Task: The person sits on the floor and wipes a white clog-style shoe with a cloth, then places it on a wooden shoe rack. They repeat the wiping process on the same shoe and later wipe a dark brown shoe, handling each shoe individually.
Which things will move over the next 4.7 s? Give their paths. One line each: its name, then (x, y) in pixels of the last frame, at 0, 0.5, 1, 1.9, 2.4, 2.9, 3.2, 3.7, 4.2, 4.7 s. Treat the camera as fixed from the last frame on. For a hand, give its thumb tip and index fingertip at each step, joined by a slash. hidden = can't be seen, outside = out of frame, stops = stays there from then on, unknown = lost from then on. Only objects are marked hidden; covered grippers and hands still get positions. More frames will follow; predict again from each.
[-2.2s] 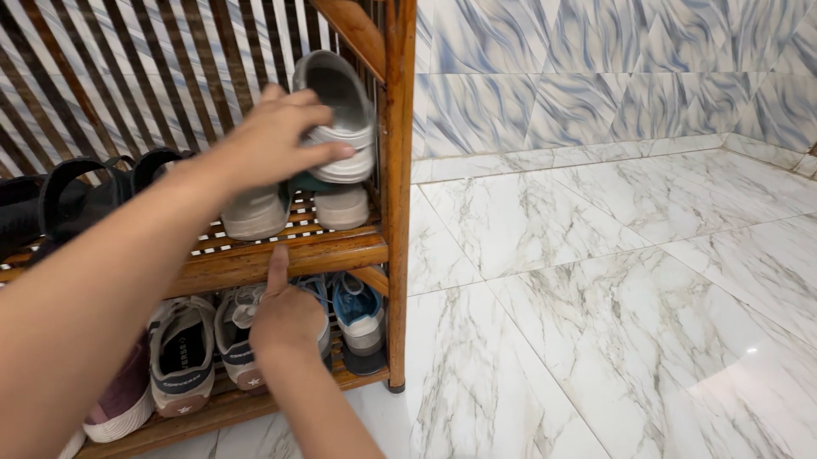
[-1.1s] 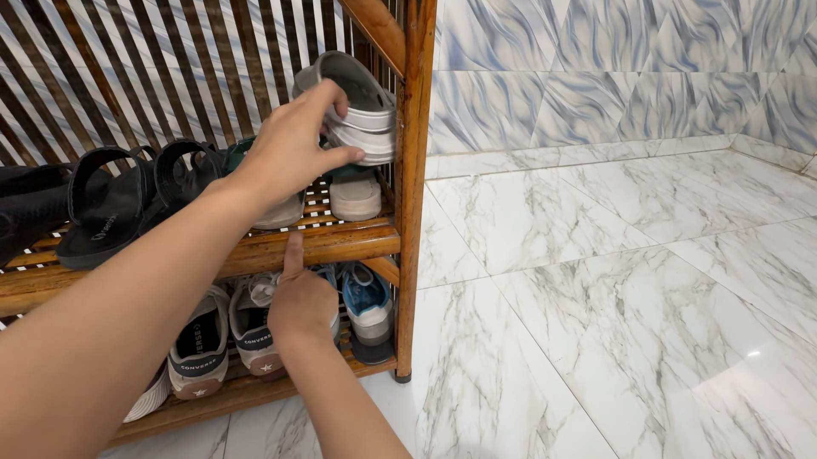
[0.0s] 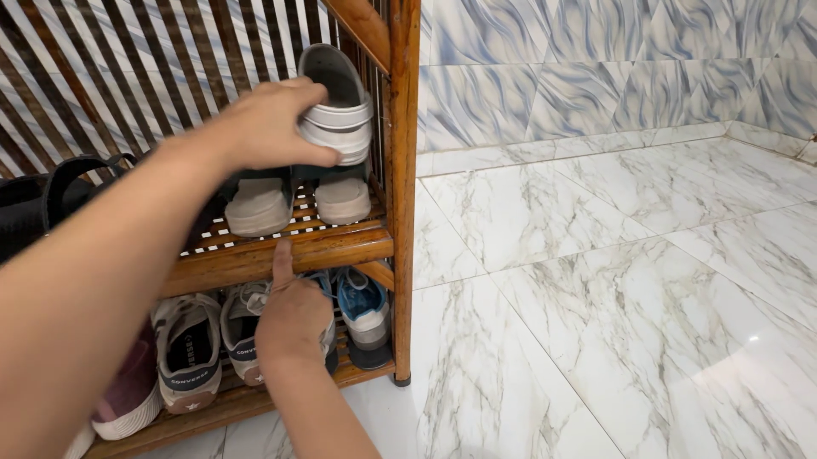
white clog: (336, 105) (342, 111) (341, 94) (336, 85) (319, 98) (341, 106) (339, 96) (338, 109) stops
crumpled grey cloth: (257, 300) (244, 312) hidden hidden hidden hidden hidden hidden hidden (276, 334)
left hand: (336, 161)/(326, 105) (351, 181)/(357, 99) (351, 154)/(309, 72) (345, 157)/(327, 102) (331, 148)/(302, 98) (361, 192)/(345, 128) (361, 180)/(355, 117) (334, 196)/(295, 93) (322, 195)/(290, 103) outside

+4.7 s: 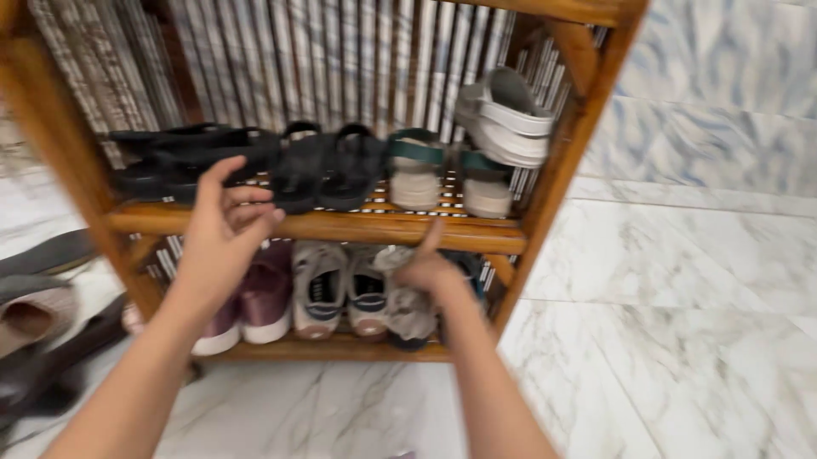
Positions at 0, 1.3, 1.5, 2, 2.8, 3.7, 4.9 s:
crumpled grey cloth: (406, 296) (10, 389) outside (31, 402) (38, 439) (25, 439) (38, 429)
pink sequined block-heel shoe: hidden outside outside outside outside outside (30, 358)
left hand: (275, 216)/(241, 161) outside outside (3, 368)/outside outside (2, 388)/outside outside
right hand: (403, 274)/(444, 222) outside outside/(1, 350) (41, 384)/(52, 365) (32, 428)/(46, 400) (12, 426)/(31, 392) (38, 408)/(56, 384)

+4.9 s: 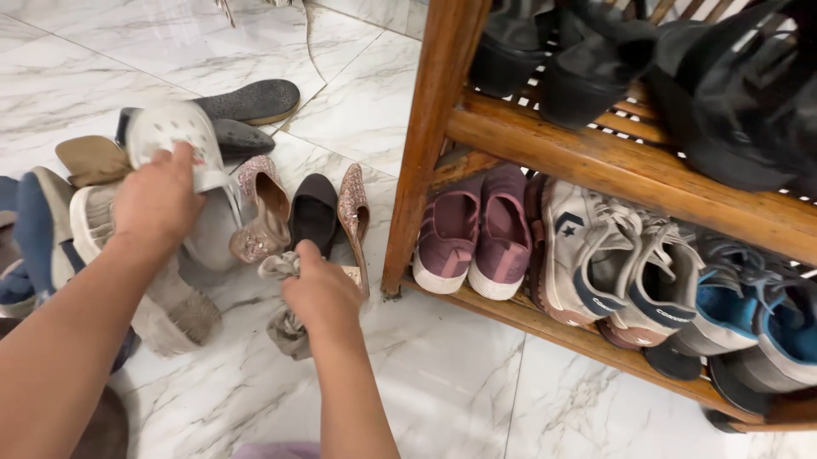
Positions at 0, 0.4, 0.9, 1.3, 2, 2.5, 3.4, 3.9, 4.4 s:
white clog with charms: (185, 172) (97, 79) outside outside outside outside outside outside outside
crumpled grey cloth: (286, 306) (264, 299) (310, 325) (444, 379) outside outside outside (409, 438) (442, 397)
pink sequined block-heel shoe: (262, 210) (244, 256) stops
left hand: (197, 201)/(180, 162) (122, 168)/(51, 97) (34, 132)/outside (365, 406)/(383, 361) outside/(569, 431) outside outside/(471, 411) (422, 447)/(449, 403) (439, 406)/(461, 380)
right hand: (288, 284)/(299, 259) (272, 281)/(281, 236) (320, 307)/(342, 229) (472, 349)/(478, 286) outside/(520, 399) outside/(578, 440) (531, 453)/(530, 388) outside/(507, 389) outside/(487, 411)

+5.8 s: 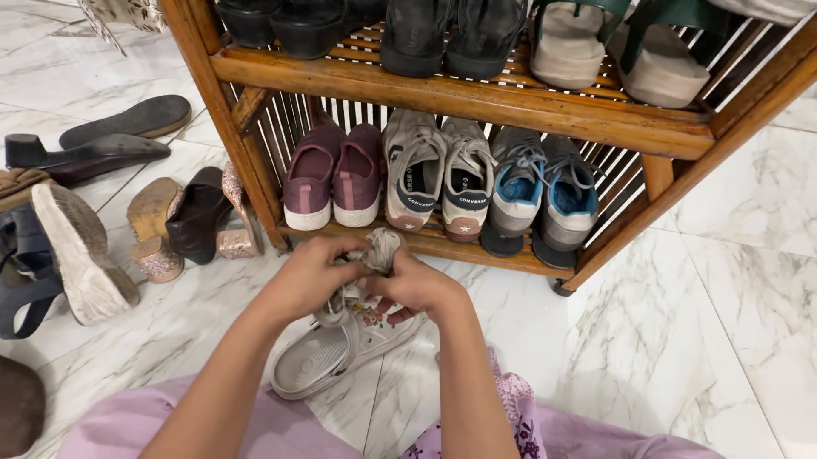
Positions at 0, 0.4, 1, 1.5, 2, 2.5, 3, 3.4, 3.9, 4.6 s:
white clog with charms: (342, 347) (342, 347) (338, 331) (344, 338) (358, 309) (241, 302) (239, 313) (311, 313) (368, 337) (369, 347)
crumpled grey cloth: (364, 265) (370, 244) (367, 291) (370, 312) (427, 300) (398, 261) (457, 244) (460, 258) (388, 253) (406, 236)
left hand: (360, 266)/(365, 246) (353, 256)/(358, 232) (361, 364)/(341, 354) (336, 344)/(336, 334) (328, 313)/(331, 311) (251, 278)/(270, 266) (263, 293)/(286, 278) (283, 314)/(296, 309) (346, 303)/(348, 296) (401, 251)/(405, 229)
right hand: (361, 284)/(373, 254) (372, 254)/(402, 202) (359, 305)/(385, 249) (364, 317)/(391, 273) (422, 304)/(436, 273) (399, 269)/(420, 213) (451, 251)/(467, 228) (454, 261)/(470, 232) (390, 273)/(420, 207) (406, 264)/(432, 203)

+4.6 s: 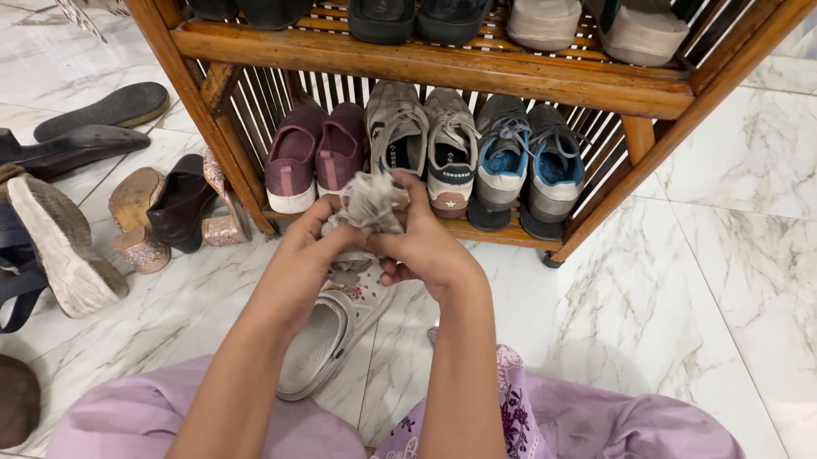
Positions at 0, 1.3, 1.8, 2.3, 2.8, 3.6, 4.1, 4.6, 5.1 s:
white clog with charms: (332, 329) (333, 293) (341, 287) (331, 308) (340, 313) (335, 315) stops
crumpled grey cloth: (366, 214) (333, 315) (319, 297) (309, 303) (312, 307) (288, 317) (273, 323) (306, 319) (311, 322)
left hand: (360, 230)/(365, 208) (315, 343)/(319, 307) (304, 327)/(322, 313) (283, 331)/(311, 322) (293, 333)/(310, 321) (326, 318)/(337, 313) (252, 327)/(279, 308) (293, 320)/(309, 304) (306, 319)/(314, 306)
right hand: (367, 243)/(394, 179) (352, 324)/(354, 279) (335, 318)/(357, 269) (344, 319)/(357, 263) (354, 327)/(347, 286) (354, 335)/(356, 287) stops

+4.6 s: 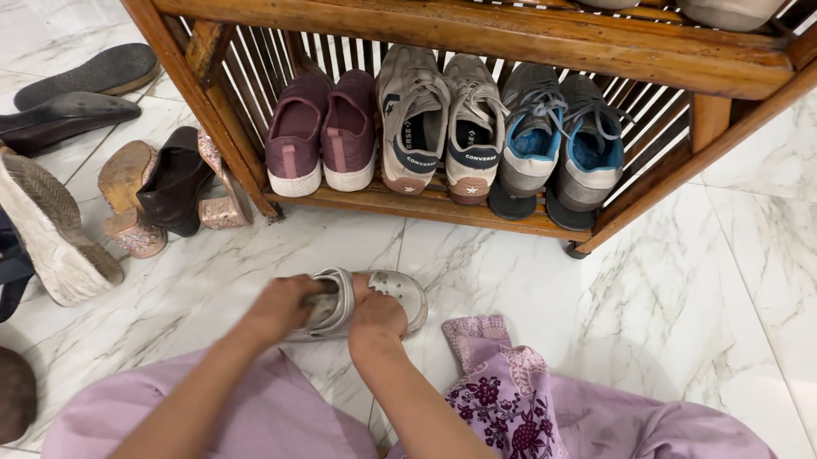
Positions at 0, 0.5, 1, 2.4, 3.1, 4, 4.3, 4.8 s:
white clog with charms: (347, 303) (346, 305) (344, 306) (348, 316) (353, 289) (358, 289) (351, 280) (362, 300)
crumpled grey cloth: (319, 306) (323, 310) (298, 311) hidden (344, 349) (333, 343) (343, 350) (343, 350)
left hand: (304, 306)/(321, 290) (318, 306)/(327, 292) (263, 317)/(284, 291) (335, 294)/(322, 268) (352, 308)/(322, 314) (343, 325)/(324, 328) (358, 291)/(315, 261) (351, 291)/(333, 268)
right hand: (370, 318)/(371, 277) (368, 321)/(368, 278) (367, 328)/(368, 275) (401, 290)/(425, 258) (351, 365)/(366, 312) (360, 345)/(369, 292) (364, 339)/(378, 283) (371, 329)/(371, 269)

